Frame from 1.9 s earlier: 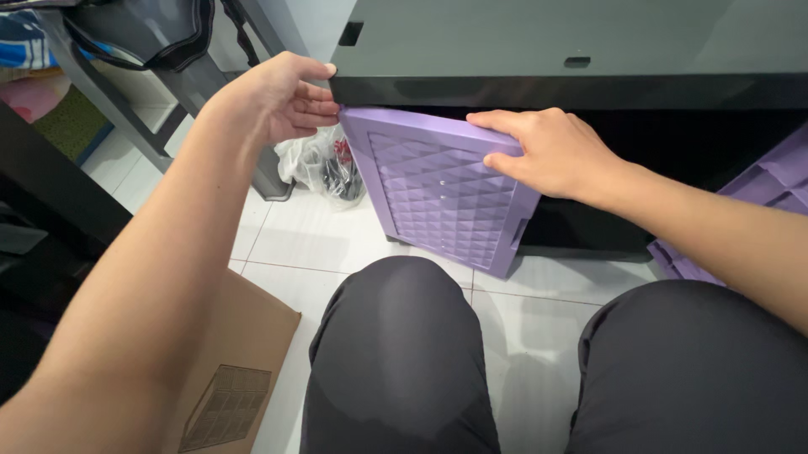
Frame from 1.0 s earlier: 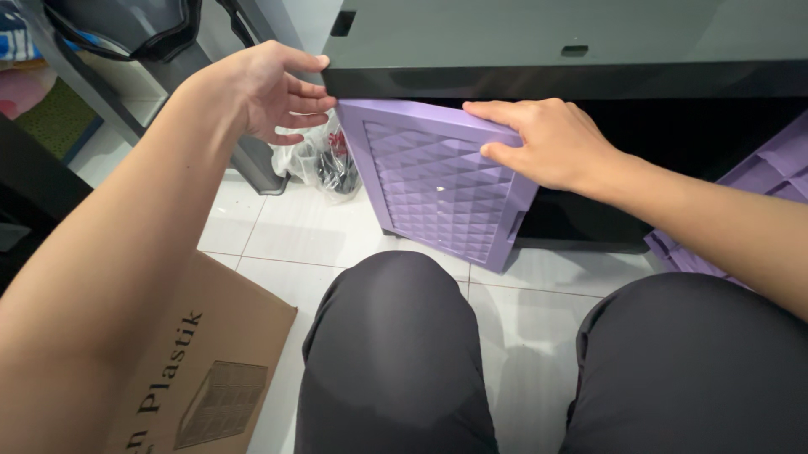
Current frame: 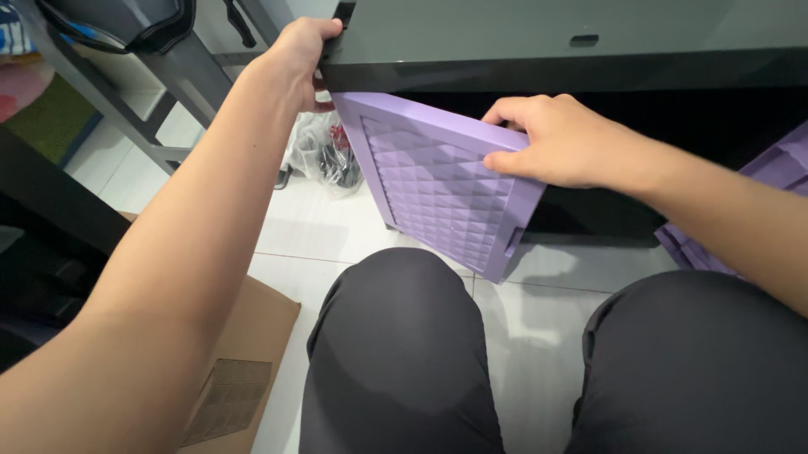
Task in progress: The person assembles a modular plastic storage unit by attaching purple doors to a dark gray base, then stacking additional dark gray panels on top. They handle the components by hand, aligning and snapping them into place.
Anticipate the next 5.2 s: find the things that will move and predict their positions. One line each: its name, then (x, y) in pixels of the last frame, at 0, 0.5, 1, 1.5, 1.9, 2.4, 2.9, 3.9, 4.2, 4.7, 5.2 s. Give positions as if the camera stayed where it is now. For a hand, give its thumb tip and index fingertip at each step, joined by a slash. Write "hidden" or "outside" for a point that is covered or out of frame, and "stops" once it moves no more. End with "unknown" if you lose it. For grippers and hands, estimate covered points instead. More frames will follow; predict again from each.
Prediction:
purple cabinet door: (438, 187) (442, 172) (441, 175) (443, 170) (445, 175) (453, 179) (467, 177) (448, 160) (477, 179) stops
purple cabinet door: (770, 183) (770, 183) (770, 183) (770, 183) (770, 183) (770, 183) (770, 183) outside outside (743, 214) (703, 215)
left hand: (337, 23)/(345, 41) (331, 16)/(351, 41) (332, 23)/(352, 47) (334, 28)/(352, 51) (338, 36)/(356, 58) (340, 47)/(360, 70) (470, 174)/(495, 148) (519, 230)/(519, 217) (593, 195)/(585, 193) (593, 148)/(596, 115) (571, 141)/(587, 116)
right hand: (489, 168)/(486, 137) (528, 135)/(573, 93) (525, 161)/(527, 162) (528, 154)/(532, 148) (515, 219)/(523, 205) (516, 225)/(524, 216) (553, 236)/(561, 218) (733, 196)/(772, 160) (684, 177)/(707, 170) (572, 213)/(579, 204) (551, 219)/(550, 238)

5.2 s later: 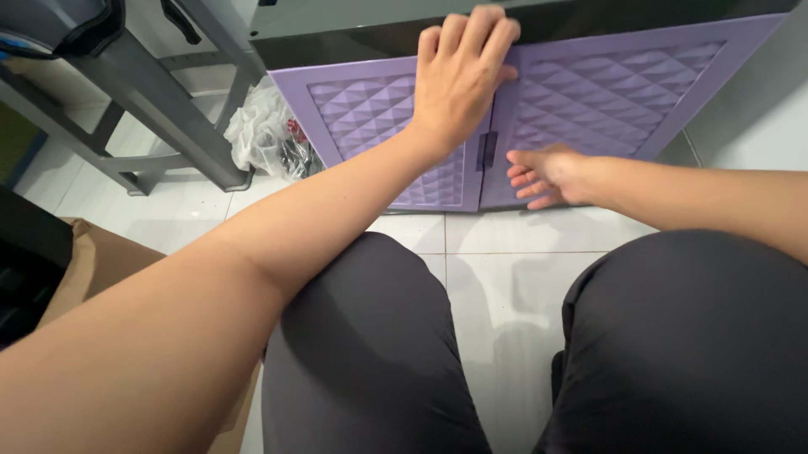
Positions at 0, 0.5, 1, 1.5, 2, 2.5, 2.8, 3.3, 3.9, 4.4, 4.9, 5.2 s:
purple cabinet door: (385, 132) (385, 132) (385, 132) (385, 132) (385, 132) (424, 126) (428, 126) (423, 128) (418, 125) (421, 125) (428, 118) (426, 116)
purple cabinet door: (612, 107) (611, 114) (612, 107) (627, 104) (632, 102) (659, 111) (668, 110) (660, 108) (657, 109) (658, 103) (666, 94) (658, 91)
left hand: (508, 64)/(517, 31) (462, 148)/(525, 114) (473, 137)/(523, 118) (472, 153)/(522, 133) (471, 150)/(524, 133) (478, 155)/(527, 122) (466, 167)/(524, 124) (444, 161)/(496, 114) (439, 158)/(492, 112) (463, 134)/(508, 70) (452, 137)/(494, 69) (435, 132)/(483, 72)
right hand: (511, 154)/(514, 174) (524, 172)/(511, 192) (528, 180)/(517, 191) (528, 169)/(507, 180) (521, 174)/(513, 182) (566, 187)/(523, 162) (587, 158)/(538, 140) (602, 150)/(541, 138) (600, 145)/(544, 136) (558, 130)/(507, 103) (542, 139)/(501, 103) (538, 126)/(490, 97)

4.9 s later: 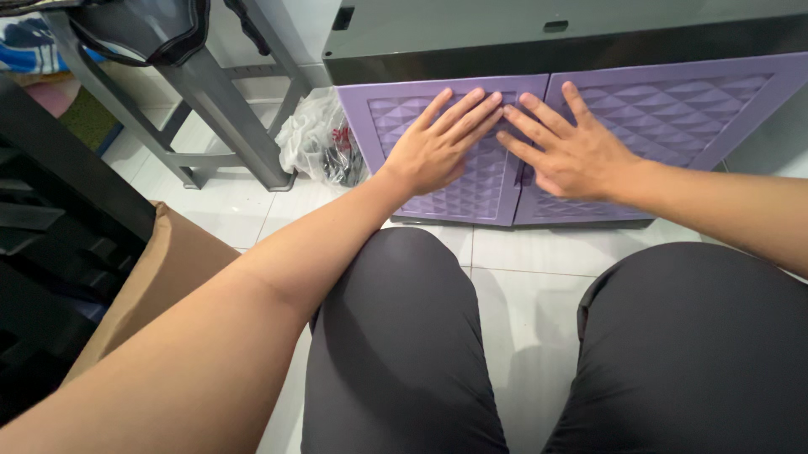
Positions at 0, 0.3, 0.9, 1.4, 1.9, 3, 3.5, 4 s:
purple cabinet door: (442, 149) (441, 147) (443, 151) (437, 145) (428, 167) stops
purple cabinet door: (638, 136) (633, 135) (625, 140) (640, 134) (644, 114) stops
left hand: (460, 162)/(499, 107) (446, 157)/(490, 109) (449, 156)/(476, 133) (445, 169)/(475, 144) (429, 132)/(437, 114) outside outside outside
right hand: (540, 172)/(504, 137) (537, 161)/(496, 132) (545, 148)/(495, 136) (538, 179)/(503, 152) (512, 180)/(465, 158) outside (33, 453)/outside (35, 436)/outside

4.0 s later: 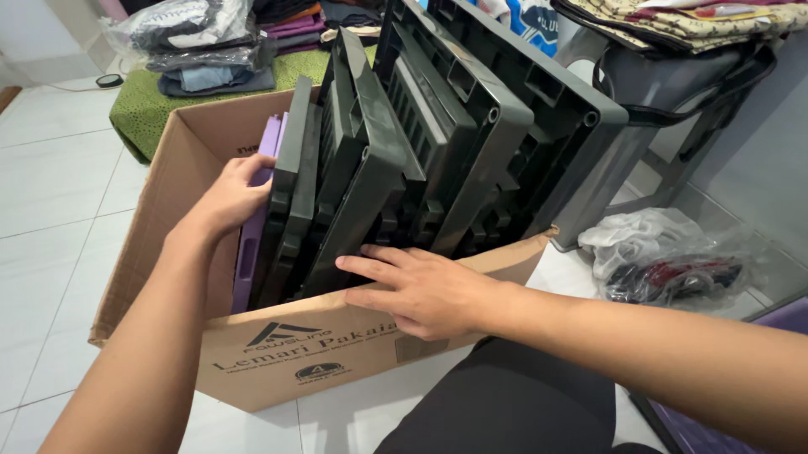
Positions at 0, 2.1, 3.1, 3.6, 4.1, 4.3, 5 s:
pair of purple door panels: (259, 214) outside outside outside outside outside outside
left hand: (279, 175)/(276, 164) outside outside outside outside outside outside
right hand: (399, 317)/(350, 298) outside outside outside outside outside outside

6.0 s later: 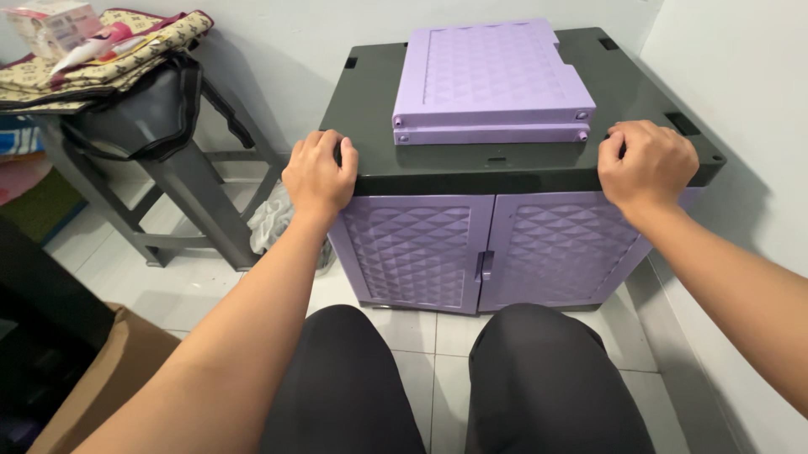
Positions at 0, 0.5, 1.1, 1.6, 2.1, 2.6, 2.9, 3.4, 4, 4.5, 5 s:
dark gray ribbed side panel: hidden hidden outside outside outside hidden hidden outside (135, 39) (149, 36) (257, 44)
left hand: (346, 142)/(341, 144) (316, 167)/(302, 146) outside outside outside unknown
right hand: (623, 141)/(616, 142) (481, 157)/(477, 141) (38, 416)/(3, 425) outside outside outside outside (57, 202)/(74, 143) (470, 104)/(489, 54) (493, 129)/(488, 84) (562, 39)/(513, 43)

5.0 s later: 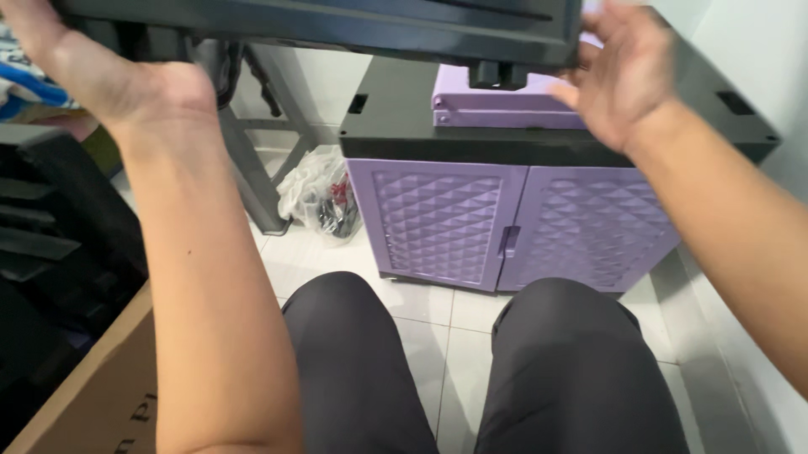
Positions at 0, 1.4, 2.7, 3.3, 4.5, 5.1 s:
dark gray ribbed side panel: (328, 19) (322, 20) outside outside outside outside
left hand: outside outside outside/(58, 37) outside outside outside
right hand: (603, 15)/(555, 23) (403, 128)/(420, 83) outside unknown

